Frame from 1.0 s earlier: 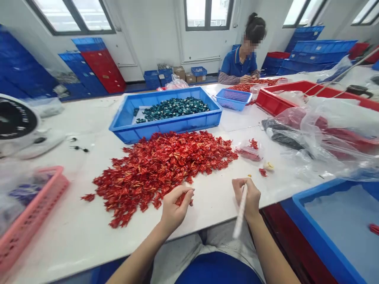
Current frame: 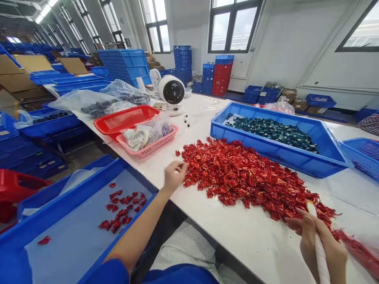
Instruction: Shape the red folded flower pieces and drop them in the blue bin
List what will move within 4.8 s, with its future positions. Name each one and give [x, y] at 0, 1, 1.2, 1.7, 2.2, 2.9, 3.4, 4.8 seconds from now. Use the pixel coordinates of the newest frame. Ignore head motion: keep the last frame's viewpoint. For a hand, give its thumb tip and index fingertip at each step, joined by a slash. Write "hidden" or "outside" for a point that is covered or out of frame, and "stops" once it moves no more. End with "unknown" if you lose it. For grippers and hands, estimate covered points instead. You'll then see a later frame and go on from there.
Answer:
white-handled brush: [319, 246] [307, 245] [303, 245] [301, 241] [298, 241] [305, 252] [301, 226] [288, 226]
red folded flower piece: hidden [271, 205] [272, 207] [269, 205] [267, 206] [268, 209] [260, 204] [250, 204]
left hand: [185, 164]/[186, 166] [276, 208]/[264, 209] [272, 204]/[265, 213] [270, 202]/[262, 213] [263, 207]/[260, 210] [262, 210]/[263, 212] [261, 209]/[253, 209] [268, 213]/[263, 211]
right hand: [299, 214]/[294, 208] [278, 210]/[275, 203] [275, 210]/[272, 207] [275, 210]/[269, 208] [264, 212]/[268, 209] [262, 215]/[279, 224] [280, 209]/[293, 217] [270, 216]/[279, 220]

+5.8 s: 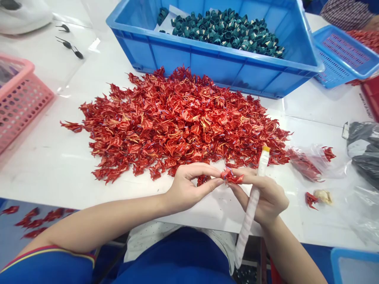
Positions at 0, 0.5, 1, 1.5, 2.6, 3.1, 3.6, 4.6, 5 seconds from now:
white-handled brush: [252, 205] [248, 217] [246, 220] [267, 216] [263, 209] [281, 212] [362, 272] [284, 226] [261, 202]
red folded flower piece: [203, 180] [199, 185] hidden hidden hidden hidden [205, 183] [208, 190] [207, 190]
red folded flower piece: [232, 177] [228, 179] [228, 181] [227, 182] [229, 186] [228, 179] [244, 181] [266, 192] [269, 192]
left hand: [223, 180]/[224, 181] [223, 181]/[223, 183] [221, 186]/[222, 187] [217, 183]/[223, 187] [221, 185]/[225, 190] [220, 181]/[222, 183] [220, 179]/[222, 176] [223, 186]/[227, 187] [222, 186]/[225, 187]
right hand: [227, 182]/[232, 180] [225, 183]/[230, 187] [226, 184]/[228, 187] [233, 180]/[253, 187] [233, 177]/[251, 181] [233, 183]/[253, 183] [255, 194]/[266, 190] [264, 197]/[263, 186] [285, 198]/[287, 181]

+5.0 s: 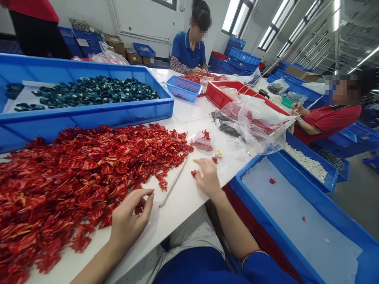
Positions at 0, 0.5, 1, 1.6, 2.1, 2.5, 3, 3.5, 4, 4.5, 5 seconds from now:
red folded flower piece: [140, 207] [142, 207] hidden hidden hidden hidden hidden [164, 197] [146, 198] [146, 205] [146, 206]
red folded flower piece: [194, 173] [194, 173] [194, 173] [194, 173] [195, 175] [208, 172] [224, 156] [236, 144] [230, 148] [236, 152] [236, 149]
small clear plastic bag: [237, 156] [239, 159] [200, 191] [195, 202] [189, 194] [197, 191] [196, 191] [247, 147] [235, 155] [241, 154] [240, 152]
left hand: [151, 194]/[154, 193] [152, 195]/[157, 195] [187, 220]/[196, 213] [188, 213]/[188, 191] [183, 208]/[185, 192] [183, 207]/[185, 188] [186, 203]/[187, 179] [183, 189]/[182, 184] [162, 191]/[165, 190] [159, 196]/[163, 196] [159, 196]/[163, 196]
right hand: [203, 170]/[197, 160] [242, 153]/[243, 155] [214, 206]/[211, 213] [206, 201]/[201, 198] [193, 173]/[196, 170] [203, 179]/[201, 172] [211, 200]/[211, 203] [259, 154]/[255, 154] [245, 158]/[243, 158] [253, 157]/[250, 154] [236, 154]/[237, 140]

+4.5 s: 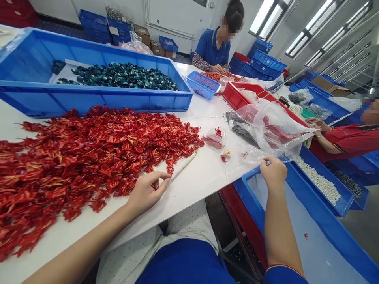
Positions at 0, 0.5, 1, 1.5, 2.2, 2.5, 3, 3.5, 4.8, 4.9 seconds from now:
red folded flower piece: [155, 185] [155, 185] [156, 185] [156, 185] [151, 183] [146, 182] [144, 184] [130, 182] hidden hidden
red folded flower piece: hidden hidden hidden hidden hidden [186, 137] [180, 138] [152, 163] [156, 172] [156, 172]
left hand: [168, 178]/[171, 180] [168, 179]/[170, 180] [169, 180]/[171, 181] [168, 180]/[171, 181] [162, 174]/[167, 171] [156, 172]/[161, 167] [155, 174]/[160, 169] [149, 170]/[152, 162] [148, 174]/[153, 173] [147, 176]/[154, 173]
right hand: [262, 162]/[259, 159] [245, 156]/[248, 142] [249, 158]/[251, 143] [259, 151]/[254, 147] [192, 156]/[188, 156] [187, 142]/[183, 134] [183, 141]/[182, 143] [152, 172]/[151, 174] [159, 175]/[156, 174] [159, 175]/[156, 174]

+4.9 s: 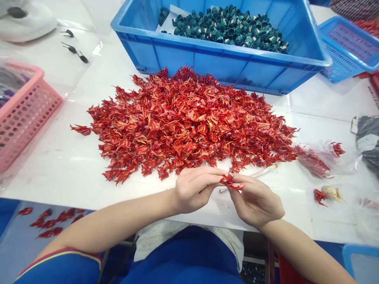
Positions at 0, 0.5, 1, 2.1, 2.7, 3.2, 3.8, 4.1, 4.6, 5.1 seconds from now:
red folded flower piece: hidden hidden [202, 185] [205, 172] [208, 188] [205, 185] [202, 182] [202, 181] [201, 179] [201, 177]
red folded flower piece: [231, 182] [231, 177] [221, 176] hidden hidden hidden hidden hidden hidden hidden
red folded flower piece: hidden hidden [246, 149] [228, 173] [225, 185] [231, 182] [229, 174] [232, 179] [234, 186] [231, 171]
left hand: [219, 181]/[230, 185] [217, 180]/[228, 181] [222, 181]/[211, 182] [230, 172]/[226, 174] [229, 168]/[217, 189] [229, 177]/[215, 187] [225, 179]/[218, 186] [224, 183]/[222, 189] [218, 184]/[228, 190] [225, 175]/[222, 181]
right hand: [229, 184]/[232, 188] [227, 183]/[251, 184] [239, 143]/[241, 138] [238, 182]/[235, 174] [229, 188]/[235, 193] [229, 186]/[236, 192] [227, 181]/[230, 180] [229, 184]/[232, 183] [228, 189]/[240, 187] [245, 171]/[246, 169]

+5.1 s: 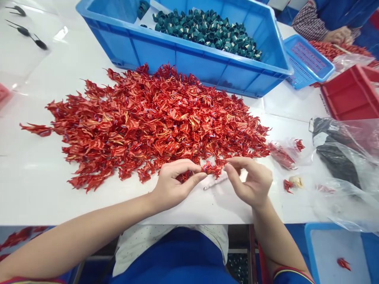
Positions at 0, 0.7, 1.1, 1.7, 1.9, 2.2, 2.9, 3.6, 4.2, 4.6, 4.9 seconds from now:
white-handled brush: [228, 177] [301, 217] [286, 223] [257, 229] [257, 229] [256, 230] [252, 234] [258, 235] [269, 232] stops
red folded flower piece: [184, 177] [186, 177] [188, 179] [189, 182] [190, 182] [189, 182] [190, 184] [190, 181] [189, 180] hidden hidden
red folded flower piece: [213, 169] [213, 172] [213, 172] [213, 171] [212, 172] [212, 171] [214, 176] [214, 174] [218, 177] [220, 191] [222, 196]
left hand: [207, 172]/[205, 179] [215, 178]/[206, 187] [209, 178]/[207, 188] [206, 179]/[208, 187] [206, 179]/[208, 186] [206, 178]/[207, 187] [209, 182]/[210, 190] [211, 178]/[208, 189] [217, 180]/[213, 188] [214, 186]/[221, 194] [212, 189]/[220, 196]
right hand: [226, 168]/[226, 166] [260, 176]/[260, 179] [236, 186]/[246, 194] [215, 183]/[220, 197] [216, 184]/[220, 199] [216, 185]/[220, 202] [217, 189]/[222, 207] [219, 191]/[223, 209] [237, 193]/[240, 208] stops

